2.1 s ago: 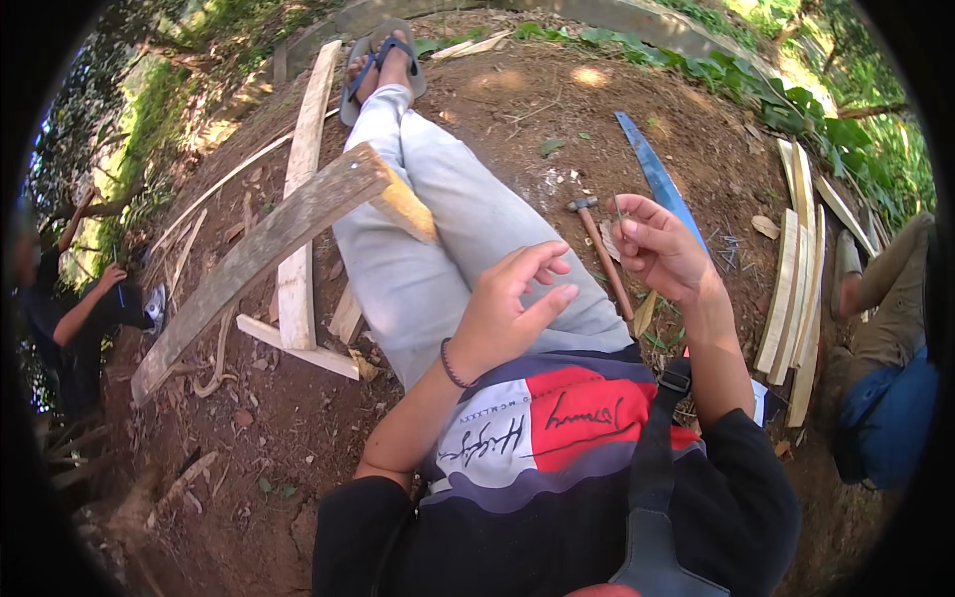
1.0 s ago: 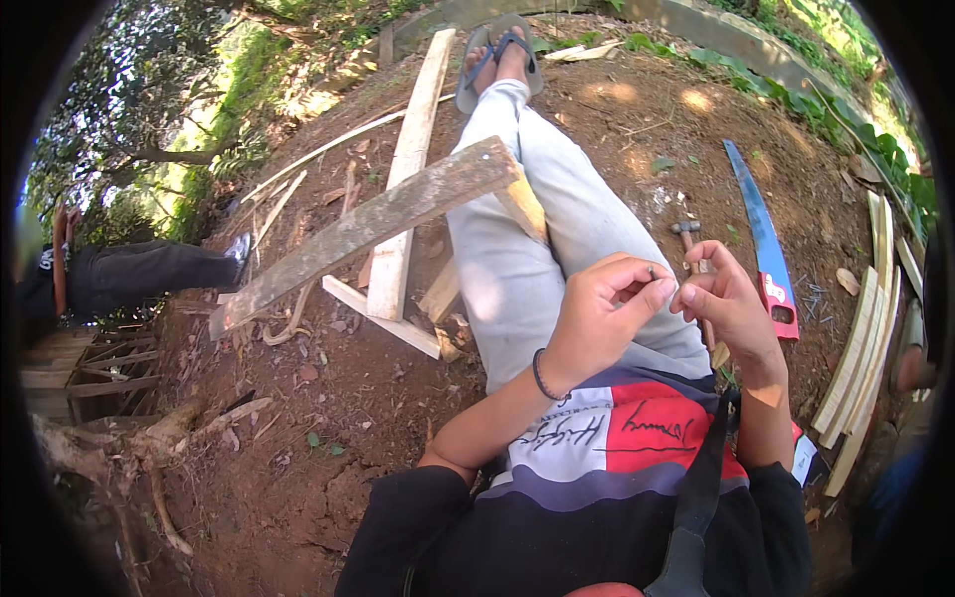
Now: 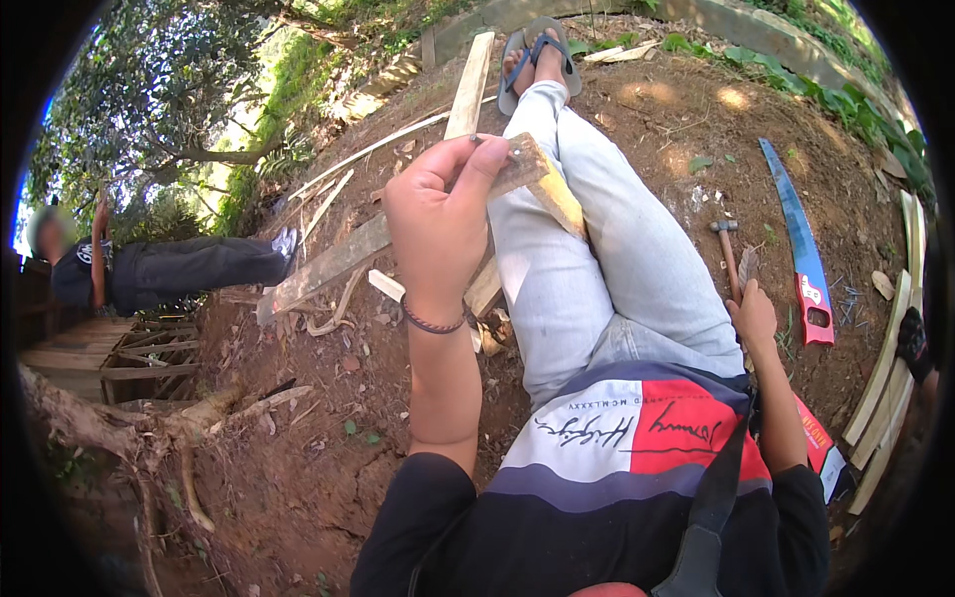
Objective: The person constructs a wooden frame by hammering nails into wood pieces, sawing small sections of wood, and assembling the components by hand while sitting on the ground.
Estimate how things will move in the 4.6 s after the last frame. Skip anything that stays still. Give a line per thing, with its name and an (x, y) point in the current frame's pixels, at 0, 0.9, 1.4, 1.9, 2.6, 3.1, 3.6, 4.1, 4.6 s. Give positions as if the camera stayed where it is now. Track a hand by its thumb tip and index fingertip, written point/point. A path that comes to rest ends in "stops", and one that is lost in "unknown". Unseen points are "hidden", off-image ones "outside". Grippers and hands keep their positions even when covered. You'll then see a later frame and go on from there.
hammer with wooden handle: (733, 272) (723, 243) (623, 84) (604, 27) outside (614, 18) (623, 73) (604, 109) (626, 101)
L-shaped wooden frame piece: (510, 172) (510, 172) (510, 172) (510, 172) (414, 211) (449, 192) (451, 195) (456, 192) (458, 190)
metal nail: (476, 140) (501, 140) (497, 137) (496, 139) (500, 153) stops
left hand: (498, 144)/(498, 146) (523, 148)/(511, 143) (524, 149)/(509, 148) (531, 148)/(513, 162) (535, 176)/(487, 131) (434, 200)/(446, 178) (439, 201)/(449, 177) stops
right hand: (731, 305)/(749, 293) (742, 271)/(747, 276) (721, 163)/(719, 150) (734, 131)/(726, 115) (730, 77)/(745, 75) (718, 105)/(738, 105) (723, 116)/(748, 111) (701, 181)/(723, 148) (733, 130)/(753, 135)

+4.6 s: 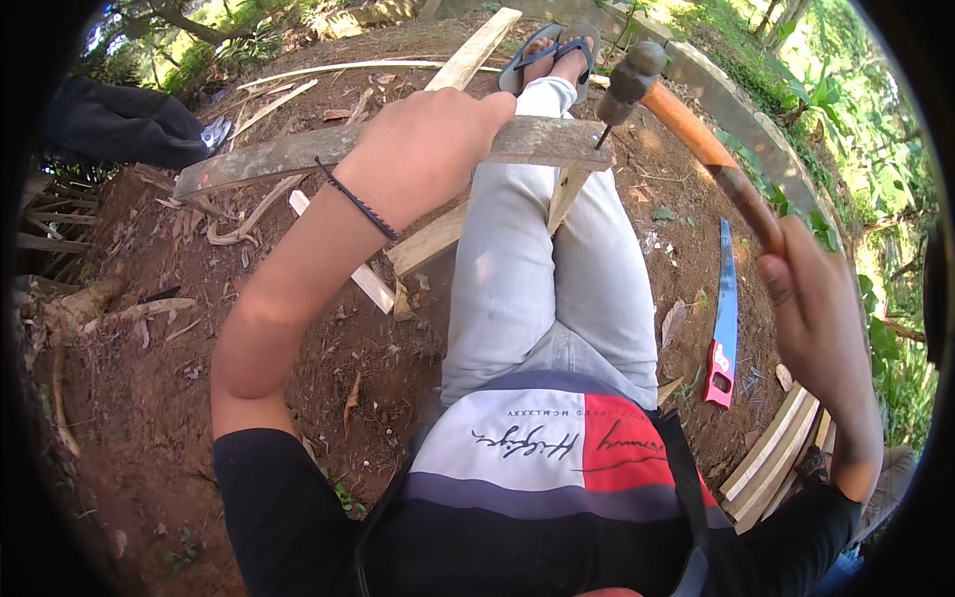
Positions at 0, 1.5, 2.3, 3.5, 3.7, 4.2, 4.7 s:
hammer with wooden handle: (713, 155) (897, 174) (878, 106) hidden hidden (700, 119) (702, 111)
L-shaped wooden frame piece: (501, 140) (508, 124) (510, 130) (513, 128) stops
left hand: (459, 138)/(479, 118) (460, 117)/(485, 97) (457, 125)/(482, 105) (462, 124)/(483, 106) stops
right hand: (799, 235)/(796, 240) (844, 204)/(823, 236) (871, 206)/(842, 214) (867, 206)/(843, 220) (834, 198)/(818, 213) (806, 195)/(796, 203) (833, 194)/(813, 213)

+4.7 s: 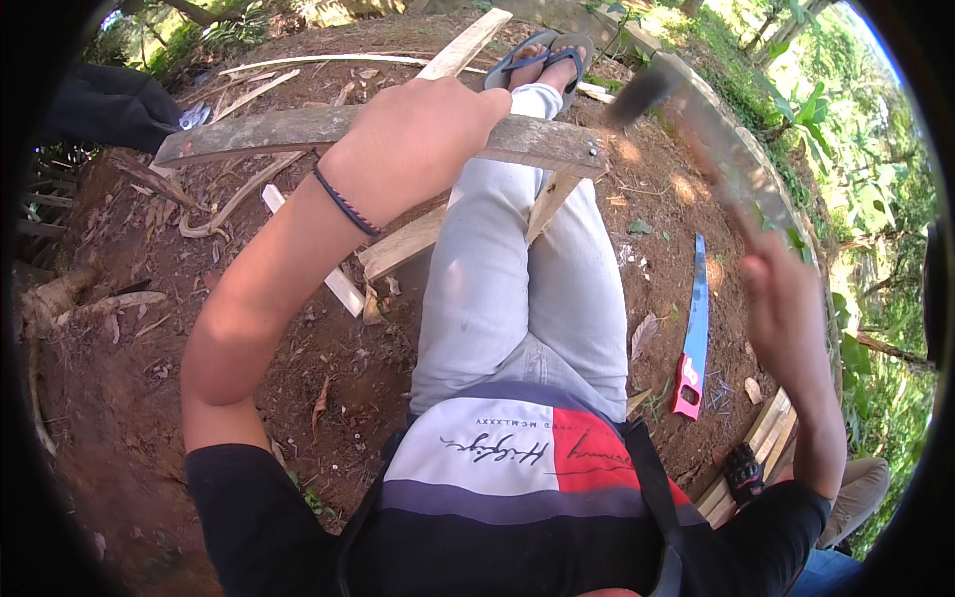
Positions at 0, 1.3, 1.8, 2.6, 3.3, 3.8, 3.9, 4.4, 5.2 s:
hammer with wooden handle: (716, 167) (746, 361) stops
L-shaped wooden frame piece: (500, 139) (329, 30) (351, 83) (389, 6) (208, 51) (187, 26) outside (486, 126) (518, 246)
left hand: (447, 133)/(472, 115) (257, 102)/(257, 68) (308, 155)/(291, 148) (336, 100)/(319, 91) (248, 97)/(233, 109) (250, 69)/(220, 81) (286, 31)/(252, 58) (410, 160)/(389, 154) (588, 206)/(582, 183)
right hand: (826, 238)/(801, 251) (689, 288)/(699, 283) (617, 172)/(614, 122) (655, 94)/(643, 32) (568, 200)/(574, 151) (490, 189)/(491, 136) (441, 136)/(448, 73) outside (586, 277)/(588, 267)

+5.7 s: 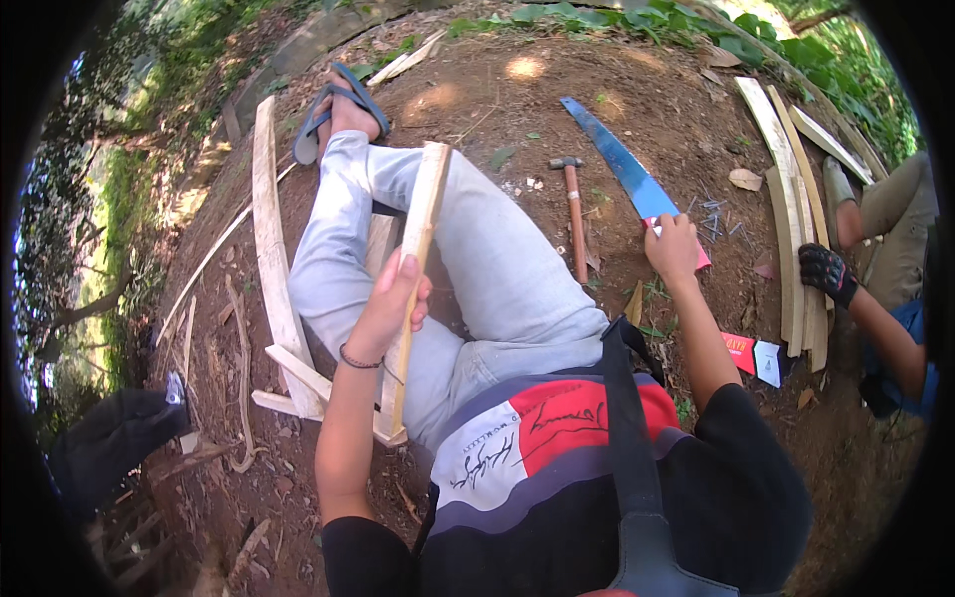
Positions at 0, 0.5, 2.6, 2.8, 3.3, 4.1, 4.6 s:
L-shaped wooden frame piece: (400, 343) (430, 387) (363, 374) (354, 333) (272, 292) (293, 333) (284, 321)
left hand: (412, 254)/(424, 263) (436, 277)/(428, 246) (373, 355)/(383, 343) (352, 336)/(361, 328) (286, 306)/(286, 295) (266, 305)/(288, 323) (281, 307)/(302, 323)
right hand: (654, 230)/(665, 224) (466, 232)/(468, 206) (582, 271)/(584, 270) (592, 271)/(593, 268) (810, 176)/(838, 189) (522, 262)/(521, 243) (525, 255)/(523, 241)

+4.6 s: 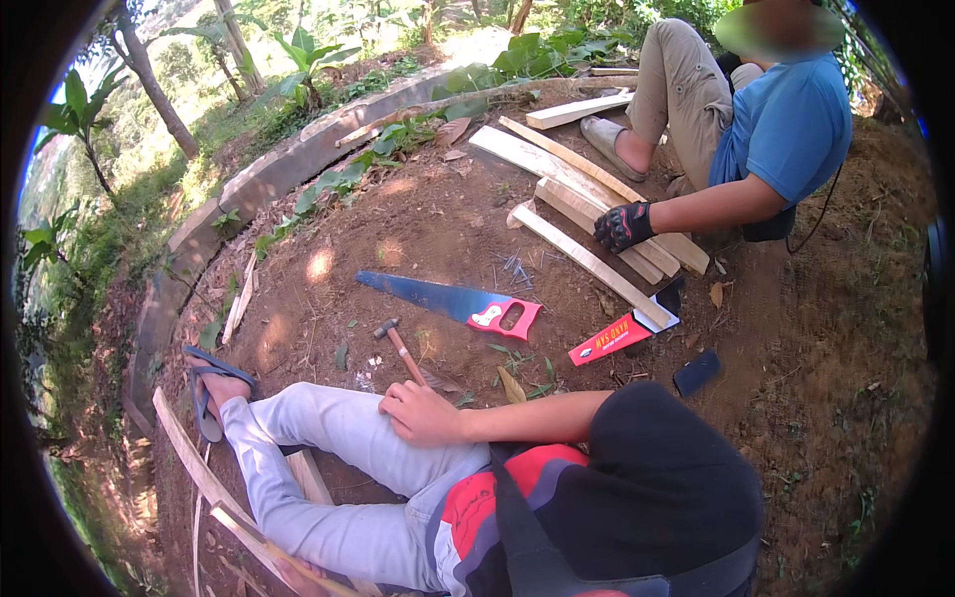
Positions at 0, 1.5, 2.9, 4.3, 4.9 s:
hammer with wooden handle: (406, 357) (406, 357) (406, 357) (406, 357) (427, 348)
L-shaped wooden frame piece: (284, 567) (291, 552) (363, 552) (339, 563) (360, 574)
left hand: (273, 558)/(298, 561) (309, 545)/(325, 549) (365, 550)/(349, 523) (307, 516)/(309, 504) (375, 579)/(360, 589)
right hand: (397, 419)/(388, 411) (541, 279)/(553, 272) (334, 483)/(322, 459) (421, 360)/(437, 350) (421, 342)/(426, 344)

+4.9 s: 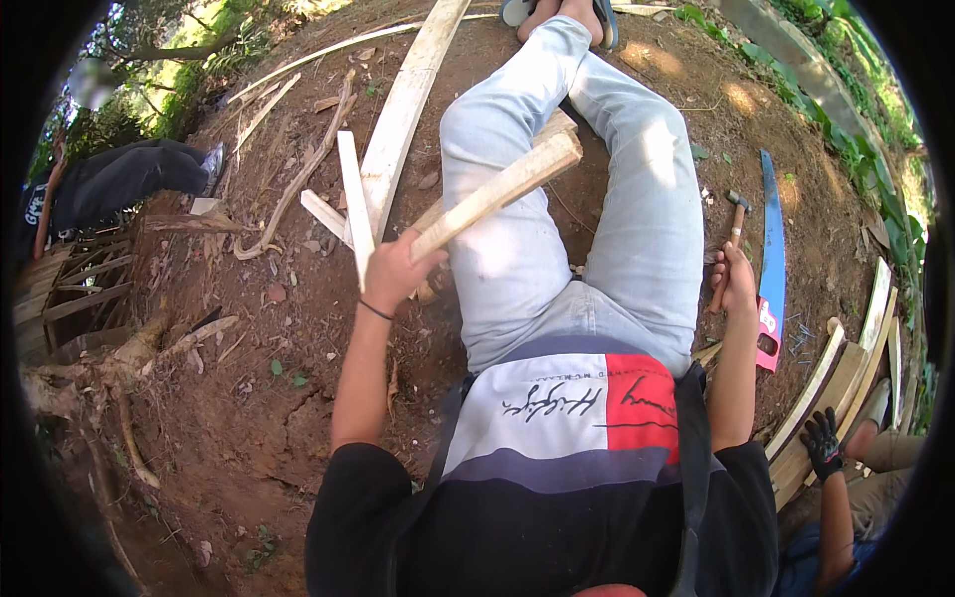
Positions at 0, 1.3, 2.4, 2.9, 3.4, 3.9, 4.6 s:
hammer with wooden handle: (728, 254) (596, 176) (542, 161) (550, 124) (547, 151) (554, 178) (555, 166)
L-shaped wooden frame piece: (440, 234) (410, 175) (420, 180) stops
left hand: (444, 257)/(416, 238) (458, 165)/(432, 151) (477, 136)/(472, 156) stops
right hand: (727, 242)/(725, 248) (590, 196)/(588, 186) (565, 190)/(566, 172) (563, 168)/(567, 151) (562, 184)/(573, 179) (572, 192)/(583, 186) (574, 179)/(586, 177)

